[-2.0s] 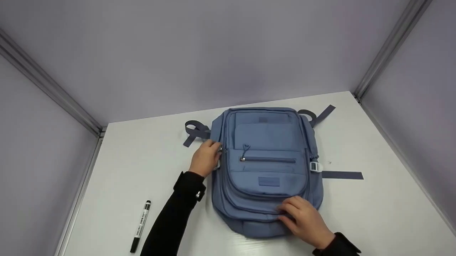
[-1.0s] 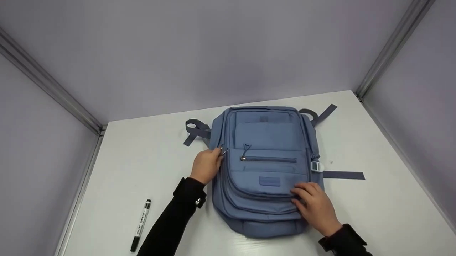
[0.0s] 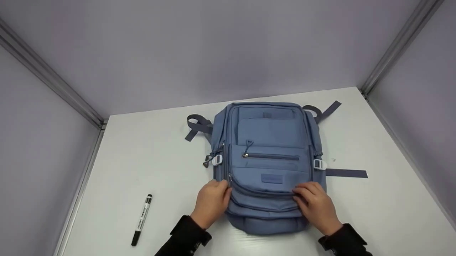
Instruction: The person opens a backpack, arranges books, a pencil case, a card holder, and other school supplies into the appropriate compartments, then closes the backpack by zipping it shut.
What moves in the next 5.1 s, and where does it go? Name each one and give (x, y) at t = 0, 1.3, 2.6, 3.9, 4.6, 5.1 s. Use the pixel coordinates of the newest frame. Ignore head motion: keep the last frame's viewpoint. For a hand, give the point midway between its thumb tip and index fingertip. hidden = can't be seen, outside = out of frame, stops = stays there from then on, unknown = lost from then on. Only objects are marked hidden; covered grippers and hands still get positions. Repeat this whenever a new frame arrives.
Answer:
left hand: (229, 188) (278, 216) (247, 192) (246, 193) (242, 194) (167, 198)
right hand: (294, 193) (292, 195) (291, 202) (321, 155) (314, 149) (309, 165)

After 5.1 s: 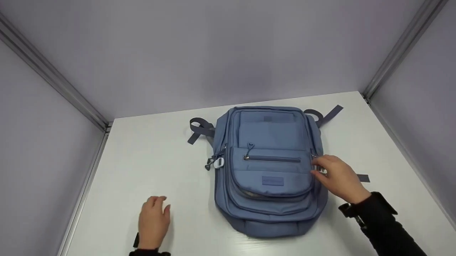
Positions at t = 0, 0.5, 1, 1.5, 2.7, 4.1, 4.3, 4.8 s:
black and white marker pen: (145, 221) (145, 221) (151, 215) (211, 194) (262, 177) hidden hidden hidden
left hand: (169, 200) (145, 223) (151, 218) (210, 194) (254, 186) (246, 189) stops
right hand: (311, 168) (296, 190) (296, 192) (304, 175) (306, 164) (315, 158) (316, 159) (319, 165)

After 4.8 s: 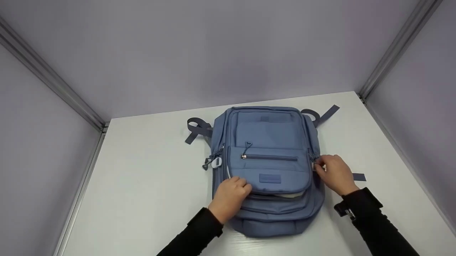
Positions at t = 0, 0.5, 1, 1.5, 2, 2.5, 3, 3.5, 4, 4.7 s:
left hand: (246, 187) (244, 186) (245, 185) (246, 184) (253, 190) (270, 199) (266, 211) (257, 209) (228, 194) (214, 157)
right hand: (316, 164) (315, 184) (305, 200) (273, 205) (261, 203) (286, 189) (283, 195) stops

